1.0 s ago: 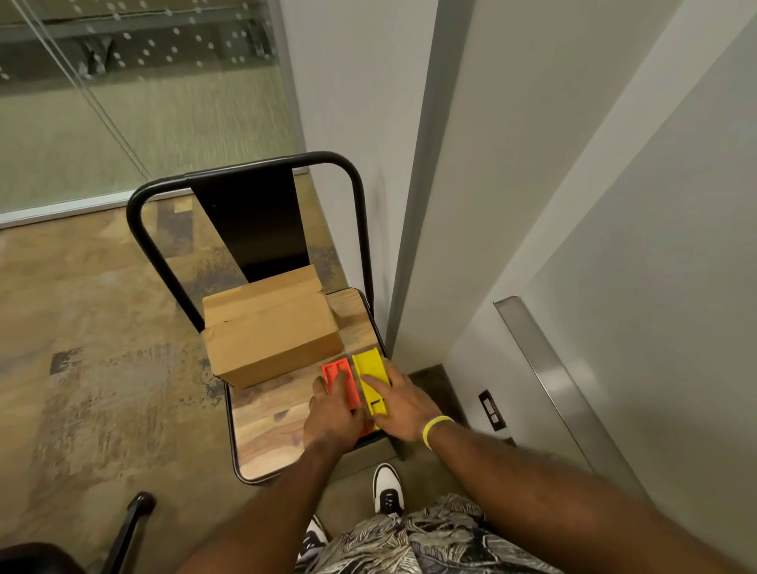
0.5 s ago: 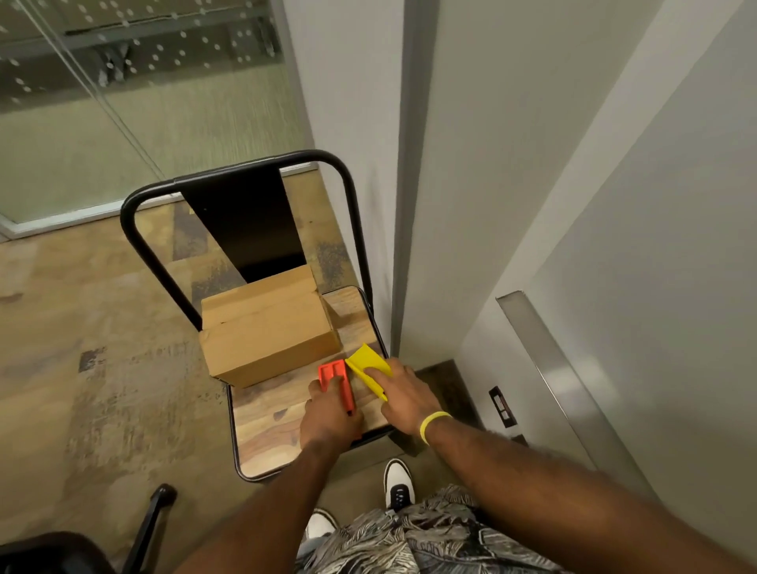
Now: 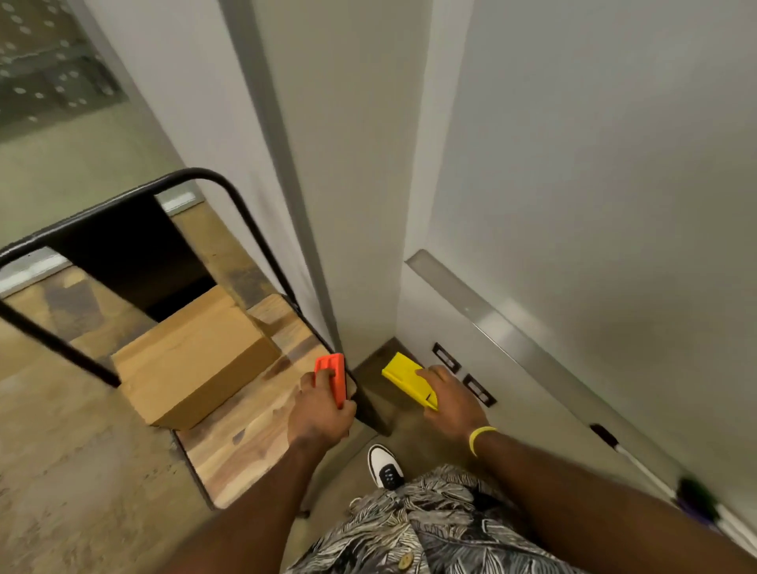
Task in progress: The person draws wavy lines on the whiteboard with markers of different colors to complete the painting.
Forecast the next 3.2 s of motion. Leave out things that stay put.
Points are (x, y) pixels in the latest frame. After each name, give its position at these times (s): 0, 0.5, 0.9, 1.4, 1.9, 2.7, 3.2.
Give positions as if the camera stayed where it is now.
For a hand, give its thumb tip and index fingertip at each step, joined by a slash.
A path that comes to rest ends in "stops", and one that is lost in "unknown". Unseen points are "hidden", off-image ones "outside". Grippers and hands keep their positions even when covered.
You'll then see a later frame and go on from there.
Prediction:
yellow whiteboard eraser: (413, 381) (539, 418) (575, 380) (554, 371) (564, 375) stops
orange-red whiteboard eraser: (331, 381) (426, 409) (468, 411) (480, 405) (502, 417) (497, 314) (492, 315)
left hand: (354, 404)/(331, 374) (435, 440)/(429, 393) (473, 442)/(459, 385) (485, 437)/(472, 381) (492, 440)/(506, 390) (422, 365)/(430, 318) (433, 357)/(445, 315)
right hand: (429, 412)/(423, 373) (542, 457)/(551, 416) (585, 417)/(585, 381) (559, 410)/(562, 378) (515, 434)/(512, 395) (505, 336)/(519, 320) (516, 346)/(533, 329)

